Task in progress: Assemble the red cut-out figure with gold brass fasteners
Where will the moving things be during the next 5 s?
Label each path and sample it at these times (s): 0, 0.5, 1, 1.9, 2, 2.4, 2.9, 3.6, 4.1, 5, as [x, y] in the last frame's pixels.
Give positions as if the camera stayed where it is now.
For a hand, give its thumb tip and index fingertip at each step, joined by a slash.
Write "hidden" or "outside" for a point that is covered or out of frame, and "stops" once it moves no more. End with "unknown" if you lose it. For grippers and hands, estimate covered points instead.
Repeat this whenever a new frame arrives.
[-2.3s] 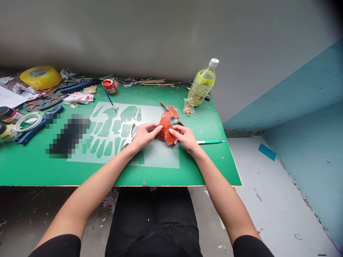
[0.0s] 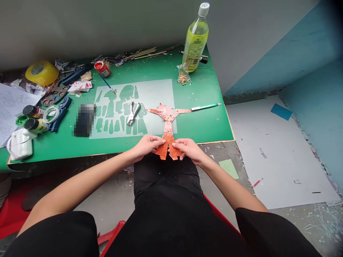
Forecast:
red cut-out figure: [168, 128] [169, 127] [162, 104] [161, 98] [160, 98] [159, 96] [157, 95] [159, 96] stops
left hand: [169, 140]/[166, 146] [169, 138]/[166, 145] [162, 109]/[160, 114] [160, 103]/[161, 109] [160, 103]/[161, 109] [159, 102]/[160, 108] [158, 101]/[159, 107] [149, 98]/[153, 103] [136, 117]/[132, 113] [131, 113]/[130, 116]
right hand: [170, 144]/[172, 148] [171, 142]/[173, 146] [164, 112]/[166, 115] [169, 106]/[171, 106] [165, 105]/[167, 107] [158, 102]/[162, 108] [156, 101]/[160, 106] [157, 100]/[163, 106] [157, 101]/[167, 104] [157, 101]/[168, 103]

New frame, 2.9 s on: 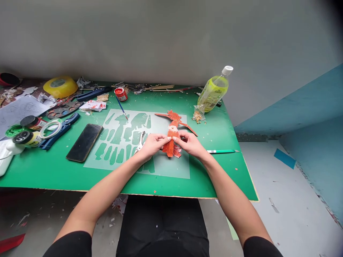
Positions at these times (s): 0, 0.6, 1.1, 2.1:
left hand: [173, 138]/[172, 142] [165, 134]/[166, 137] [144, 148]/[139, 142] [140, 144]/[138, 146]
right hand: [172, 138]/[174, 142] [172, 137]/[177, 142] [172, 138]/[181, 142] [171, 137]/[182, 140]

